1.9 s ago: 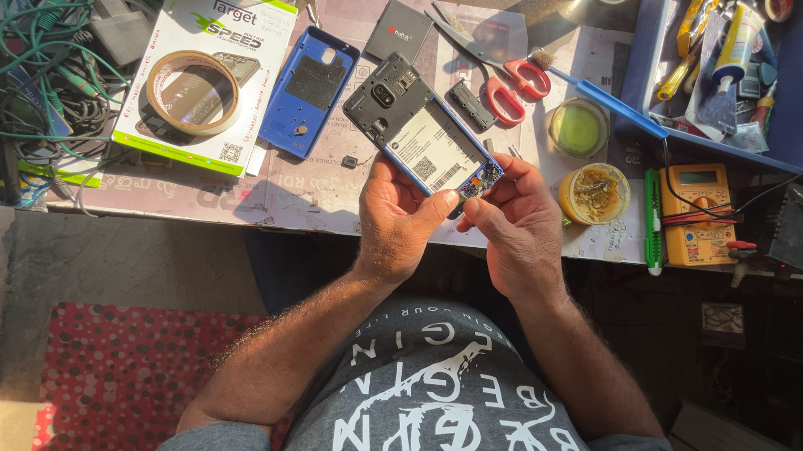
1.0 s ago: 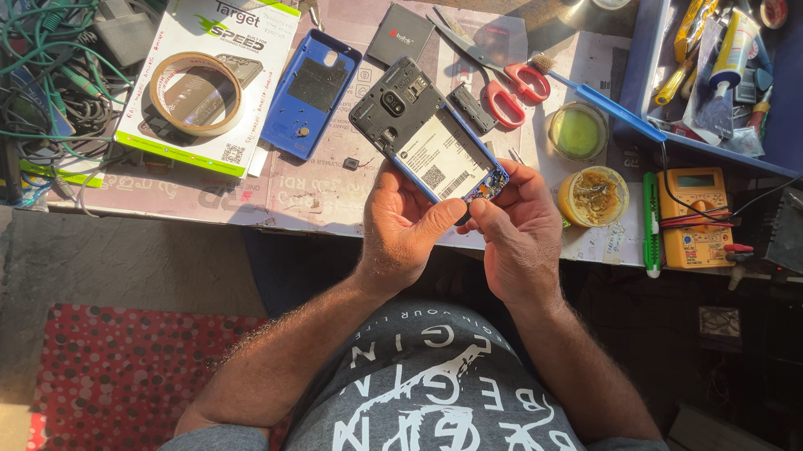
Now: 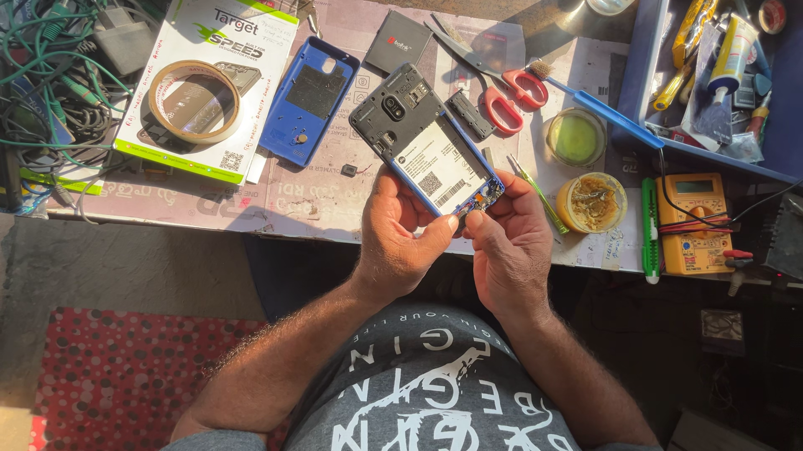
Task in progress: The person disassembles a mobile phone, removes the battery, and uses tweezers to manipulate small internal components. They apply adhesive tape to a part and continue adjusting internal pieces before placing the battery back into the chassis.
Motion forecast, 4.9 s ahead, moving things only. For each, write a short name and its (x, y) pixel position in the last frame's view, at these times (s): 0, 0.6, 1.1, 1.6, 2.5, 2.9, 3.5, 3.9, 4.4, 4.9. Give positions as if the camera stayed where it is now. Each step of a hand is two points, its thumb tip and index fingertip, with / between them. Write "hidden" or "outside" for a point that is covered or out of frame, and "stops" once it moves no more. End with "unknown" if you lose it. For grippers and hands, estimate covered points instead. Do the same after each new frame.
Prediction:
opened blue smartphone: (425, 145) (428, 143) (437, 146) (442, 149) (450, 151) (444, 150) (438, 145) stops
left hand: (450, 219)/(434, 165) (457, 216)/(435, 160) (458, 211)/(442, 155) (464, 215)/(446, 162) (461, 216)/(455, 165) (452, 216)/(446, 162) (450, 220)/(438, 159) (446, 216)/(436, 161) (443, 219)/(440, 163) (449, 217)/(442, 159)
right hand: (477, 218)/(490, 175) (477, 217)/(494, 174) (470, 233)/(494, 174) (475, 232)/(499, 176) (487, 224)/(502, 178) (477, 220)/(491, 179) (470, 219)/(483, 181) (466, 219)/(482, 180) (468, 219)/(479, 180) (468, 215)/(474, 188)

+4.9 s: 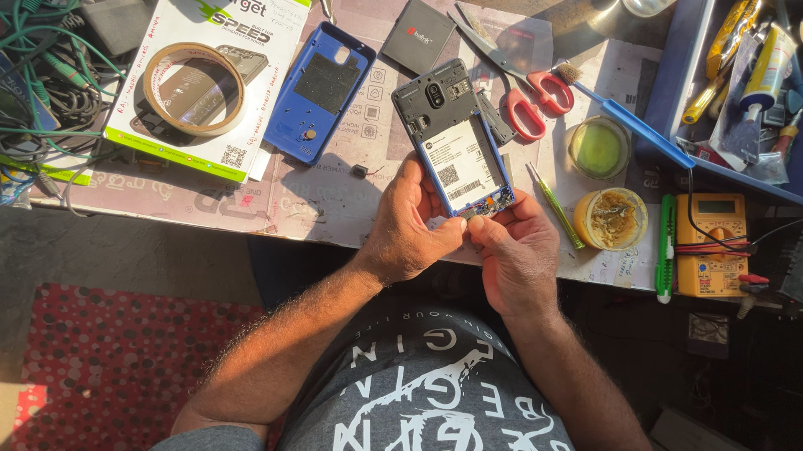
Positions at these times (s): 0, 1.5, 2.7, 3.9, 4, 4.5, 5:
opened blue smartphone: (452, 142) (457, 142) (451, 163) stops
wooden drawer: hidden hidden hidden (292, 217) (290, 223) (283, 248) (299, 274)
left hand: (459, 221)/(454, 158) (457, 211)/(458, 156) (447, 209)/(413, 123) (283, 232)/(274, 222) (273, 236)/(271, 227) (274, 265)/(285, 276) (298, 293)/(296, 304)
right hand: (478, 221)/(486, 190) (478, 219)/(483, 194) (512, 276)/(524, 221) (448, 277)/(450, 261) (446, 276)/(450, 259) (443, 283)/(455, 269) (451, 290)/(465, 274)

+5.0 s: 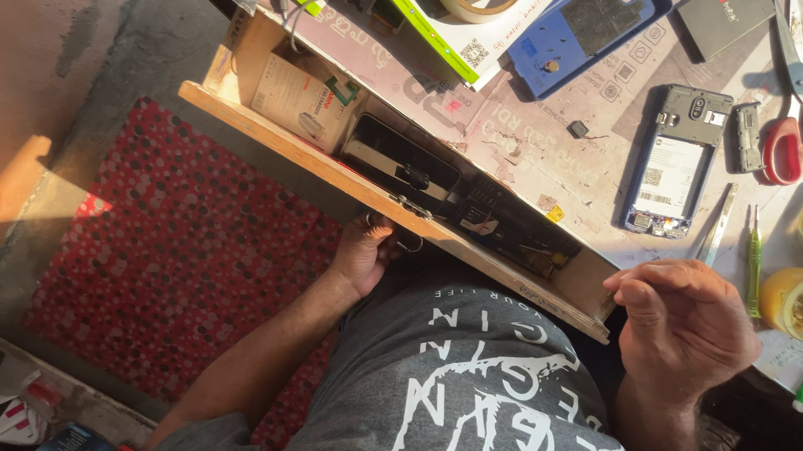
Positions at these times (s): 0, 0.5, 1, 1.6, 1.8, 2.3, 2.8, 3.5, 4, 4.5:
small black plastic phone cover piece: (745, 138) (745, 138) (745, 138) (745, 138) (745, 138) (727, 122) (740, 135) (720, 229) (700, 239) (695, 238)
wooden drawer: (401, 200) (401, 185) (439, 145) hidden hidden hidden hidden hidden hidden hidden
left hand: (394, 218)/(383, 228) (399, 192)/(404, 194) (412, 178)/(390, 146) (622, 175)/(662, 141) (618, 169)/(648, 138) (628, 157)/(648, 128) (626, 163)/(643, 132) (606, 157)/(636, 134) (605, 151)/(639, 134) (609, 157)/(652, 149)
right hand: (635, 279)/(652, 269) (605, 220)/(612, 206) (709, 118)/(711, 108) (793, 259)/outside outside (701, 155)/(732, 129) (723, 176)/(755, 141) (703, 257)/(737, 228) (683, 265)/(717, 239) (676, 266)/(728, 242)

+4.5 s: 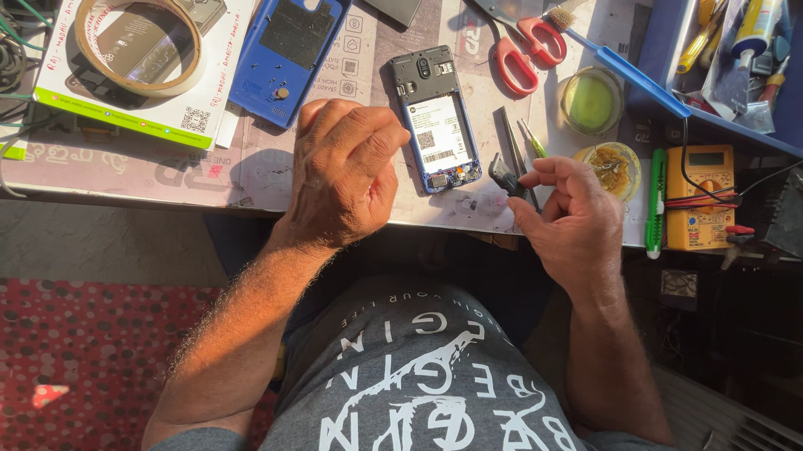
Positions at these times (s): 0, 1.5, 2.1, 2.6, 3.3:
small black plastic phone cover piece: (507, 177) (505, 191) (469, 183) (455, 179) (451, 179)
left hand: (384, 149)/(405, 130) (446, 198)/(466, 176) (412, 152)/(423, 118) (391, 172)/(410, 152) (414, 186)/(423, 169)
right hand: (511, 204)/(536, 166) (517, 206)/(522, 184) (490, 199)/(485, 175) (476, 191)/(466, 174) (476, 189)/(466, 172)

